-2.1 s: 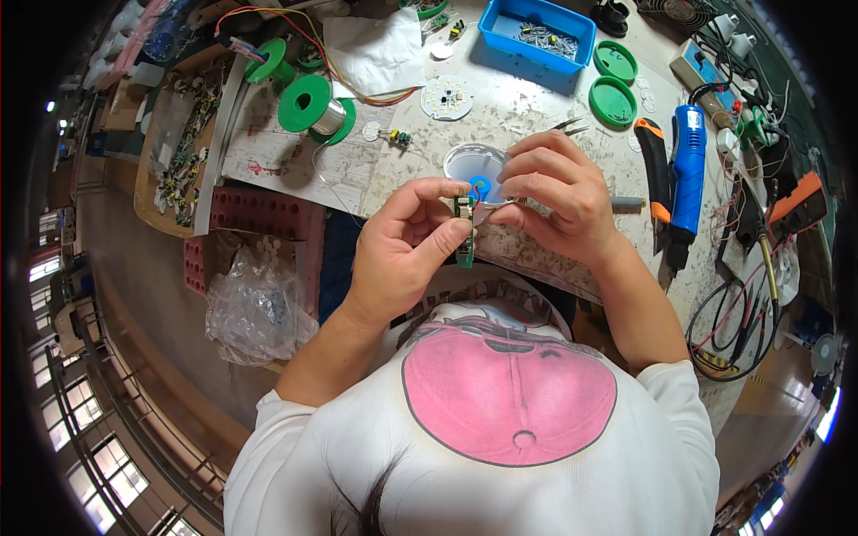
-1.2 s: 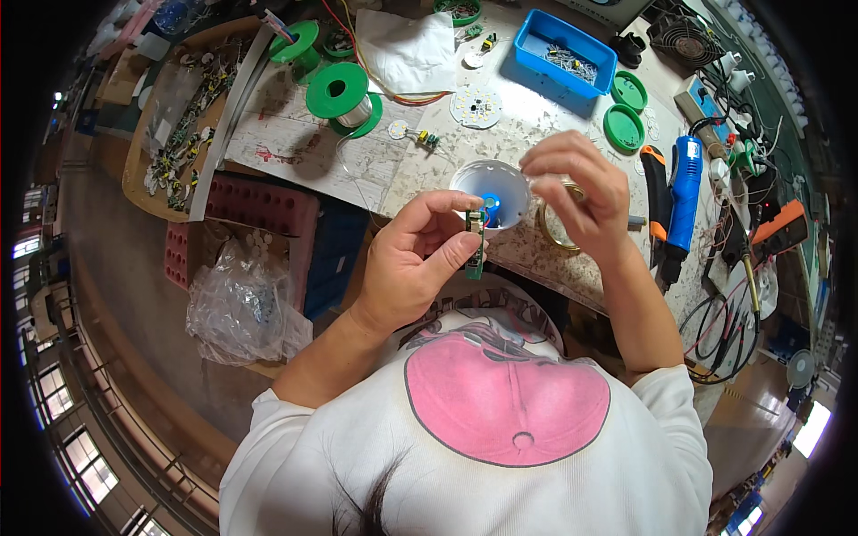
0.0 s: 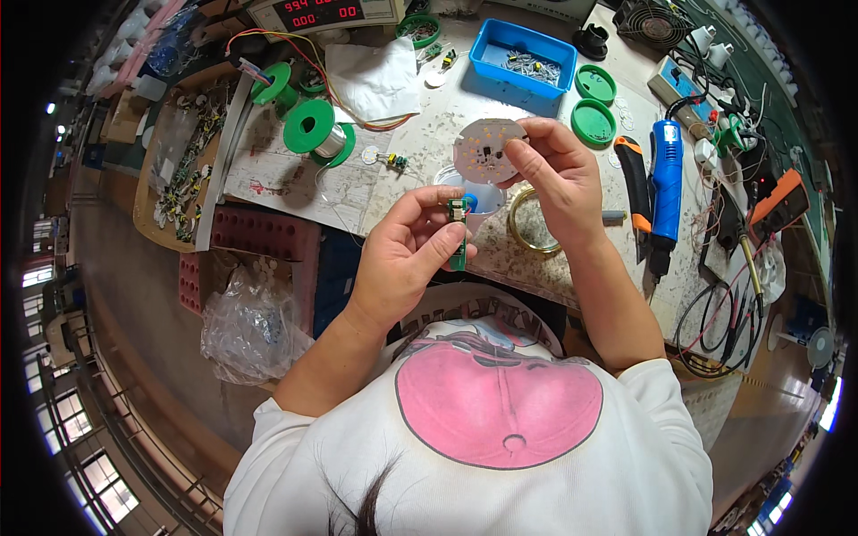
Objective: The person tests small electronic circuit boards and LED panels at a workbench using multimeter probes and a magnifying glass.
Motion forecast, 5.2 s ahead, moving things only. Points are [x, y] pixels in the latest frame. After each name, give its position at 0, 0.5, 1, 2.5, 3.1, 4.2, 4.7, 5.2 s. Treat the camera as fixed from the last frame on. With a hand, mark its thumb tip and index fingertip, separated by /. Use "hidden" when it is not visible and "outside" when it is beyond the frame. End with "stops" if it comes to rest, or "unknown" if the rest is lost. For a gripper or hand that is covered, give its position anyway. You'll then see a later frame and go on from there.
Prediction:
long green circuit board: [457, 233] [459, 219] [457, 219] [456, 220] [467, 226] stops
white bulb housing: [472, 196] [483, 197] [478, 200] [479, 209] [488, 203] [492, 207] stops
large round LED panel: [489, 150] [496, 152] [495, 151] [462, 180] [475, 186] [467, 172] [466, 176] [467, 186]
left hand: [456, 226]/[457, 191] [461, 217]/[459, 181] [458, 221]/[454, 191] [450, 219]/[456, 196] [456, 218]/[459, 199] [461, 204]/[470, 188] [462, 205]/[471, 189] [462, 212]/[466, 194]
right hand: [514, 147]/[505, 129] [521, 149]/[516, 137] [523, 145]/[516, 125] [487, 194]/[488, 178] [498, 195]/[502, 181] [498, 184]/[500, 175] [495, 188]/[497, 178] [501, 186]/[485, 174]

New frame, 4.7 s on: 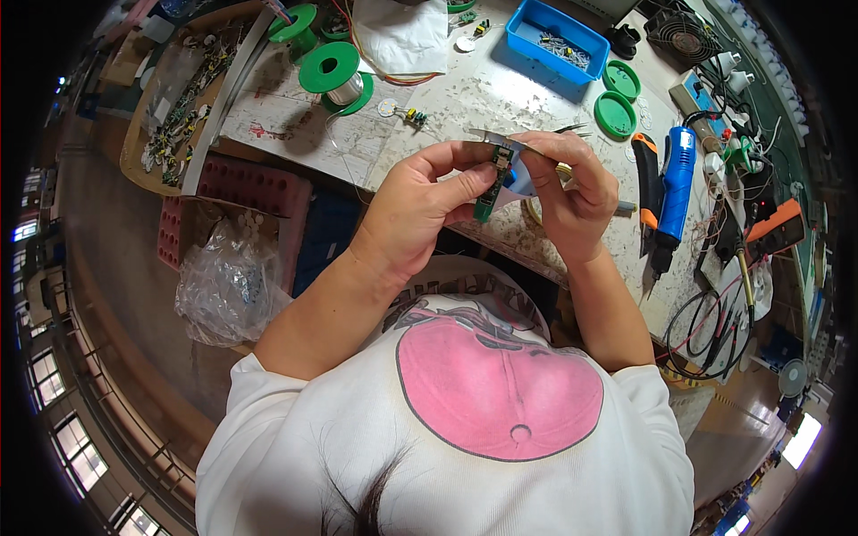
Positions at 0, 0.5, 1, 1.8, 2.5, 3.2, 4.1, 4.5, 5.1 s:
long green circuit board: [493, 184] [494, 188] [493, 192] [489, 197] [463, 195] [467, 194] hidden hidden [467, 210]
white bulb housing: [517, 178] [518, 183] [519, 189] [519, 190] [504, 136] [502, 131] [504, 138] stops
large round LED panel: [499, 138] [498, 148] [494, 151] [491, 152] [475, 156] [476, 159] [475, 170] stops
left hand: [489, 167]/[496, 155] [486, 175]/[491, 158] [490, 180]/[496, 163] [487, 176]/[492, 164] [459, 182]/[465, 152] [464, 215]/[469, 172] stops
right hand: [522, 157]/[529, 146] [529, 156]/[519, 139] [540, 169]/[514, 146] [536, 177]/[509, 155] [491, 194]/[499, 161] [500, 184]/[505, 163] [499, 194]/[520, 180] stops

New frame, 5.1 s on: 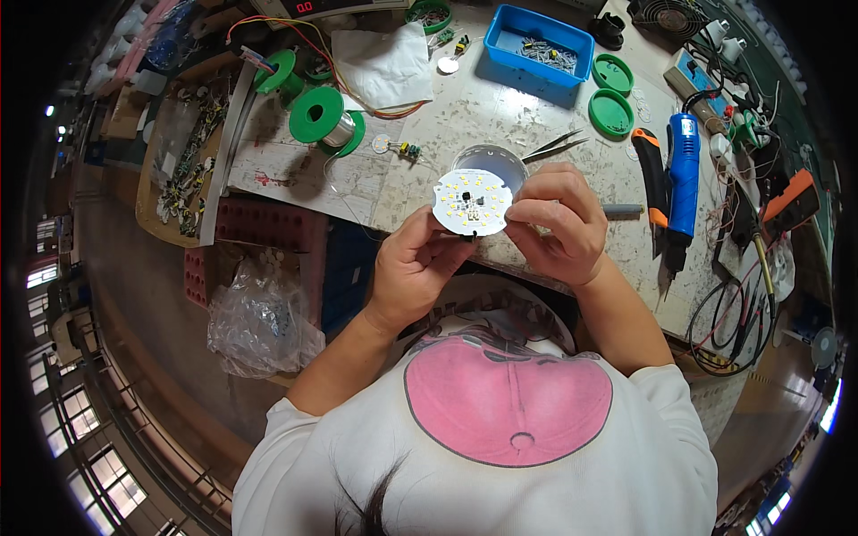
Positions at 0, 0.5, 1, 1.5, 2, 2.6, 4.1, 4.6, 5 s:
long green circuit board: [469, 239] [468, 236] [467, 234] [466, 231] [458, 198] [474, 196] [453, 219] [454, 212] [451, 205]
white bulb housing: [493, 163] [492, 163] [493, 163] [497, 168] [470, 166] [491, 164] [490, 171] [489, 170] [482, 181]
large round LED panel: [472, 202] [473, 202] [475, 202] [469, 195] [452, 157] [471, 156] [456, 183] [455, 176] [451, 171]
left hand: [468, 248]/[466, 207] [468, 249]/[467, 202] [470, 248]/[469, 209] [467, 248]/[461, 199] [456, 214]/[456, 181] [476, 223]/[467, 173] [447, 242]/[446, 210] [451, 240]/[449, 206] [459, 236]/[449, 204]
right hand: [500, 219]/[511, 208] [499, 221]/[515, 210] [501, 220]/[518, 209] [497, 212]/[520, 161] [481, 202]/[503, 129] [496, 206]/[503, 123] [478, 216]/[511, 128] [479, 215]/[512, 125] [480, 224]/[502, 131]

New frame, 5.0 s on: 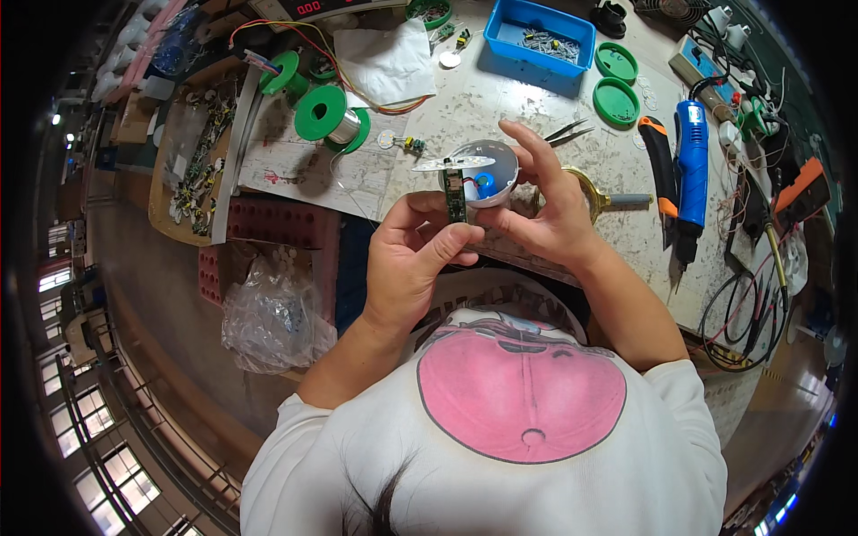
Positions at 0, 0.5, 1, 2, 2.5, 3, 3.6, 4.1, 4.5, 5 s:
long green circuit board: [454, 197] [446, 192] [453, 195] [459, 217] [466, 226] [445, 214] [565, 86] hidden hidden hidden
white bulb housing: [485, 173] [476, 186] [480, 184] [493, 179] [501, 169] [475, 179] [610, 58] hidden outside hidden
large round LED panel: [453, 163] [437, 165] [451, 163] [459, 175] [467, 183] [441, 175] [556, 34] hidden hidden hidden
left hand: [462, 227]/[453, 197] [459, 226]/[441, 196] [462, 229]/[450, 192] [461, 240]/[447, 204] [467, 248]/[452, 207] [454, 237]/[440, 205] [453, 204]/[445, 172] [450, 201]/[453, 190] [437, 222]/[439, 216] [440, 219]/[442, 214]
right hand: [485, 216]/[504, 122] [477, 234]/[488, 133] [477, 230]/[491, 136] [481, 226]/[493, 136] [486, 222]/[499, 135] [474, 219]/[485, 139] [582, 97]/[634, 25] unknown

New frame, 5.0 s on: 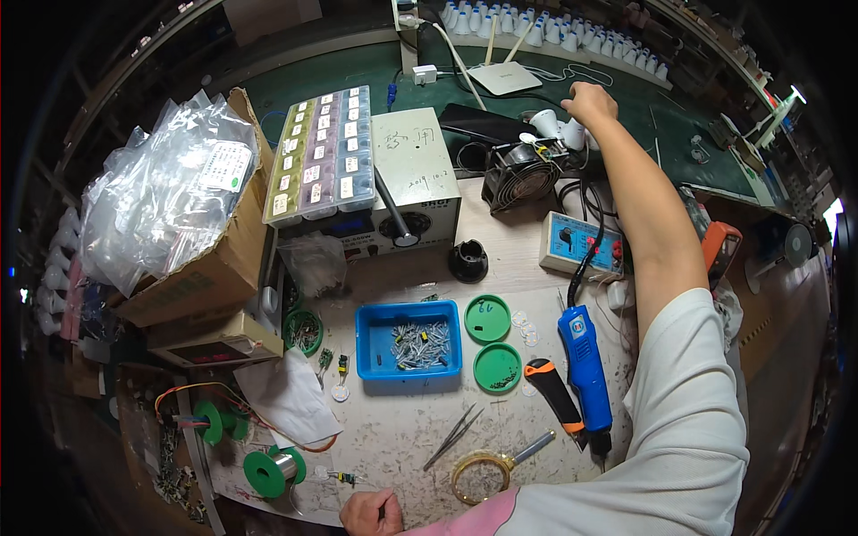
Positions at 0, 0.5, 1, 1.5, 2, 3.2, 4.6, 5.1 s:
gold-rimmed magnifying glass: [480, 478] [480, 478] [480, 478] [488, 453] [398, 415] [363, 426] stops
small circuit board with LED disc: [343, 477] [343, 477] [343, 477] [343, 477] [353, 476] [439, 483] stops
left hand: [390, 494]/[390, 492] [394, 489]/[392, 488] [419, 528]/[417, 529] [367, 493]/[362, 483] [361, 472]/[333, 454] [438, 487]/[390, 444] [441, 490]/[409, 456] [439, 488]/[402, 451]
right hand: [564, 106]/[574, 95] outside unknown

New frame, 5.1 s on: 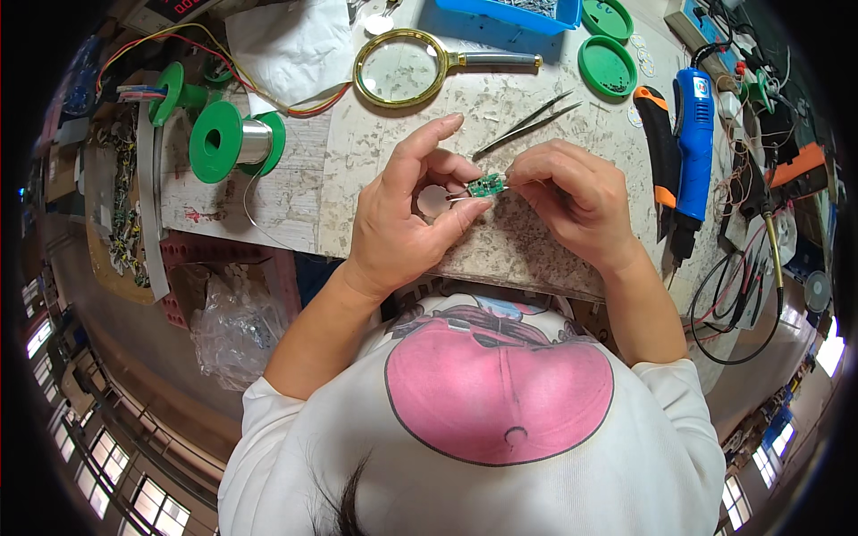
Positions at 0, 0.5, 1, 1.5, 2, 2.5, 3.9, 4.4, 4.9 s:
gold-rimmed magnifying glass: [401, 70] [401, 70] [401, 70] [401, 70] [401, 70] [500, 181] [505, 219] stops
left hand: [482, 207]/[452, 119] [480, 205]/[451, 116] [476, 203]/[448, 114] [477, 203]/[451, 110] [484, 204]/[460, 113] [477, 208]/[452, 116] [466, 193]/[454, 117] [473, 195]/[455, 119] [480, 208]/[446, 121]
right hand: [522, 185]/[522, 179] [520, 189]/[521, 184] [608, 116]/[624, 100] [611, 109]/[624, 90] [460, 68]/[458, 45] [568, 164]/[569, 133] [569, 231]/[577, 169] [572, 229]/[577, 167] [572, 224]/[581, 164]

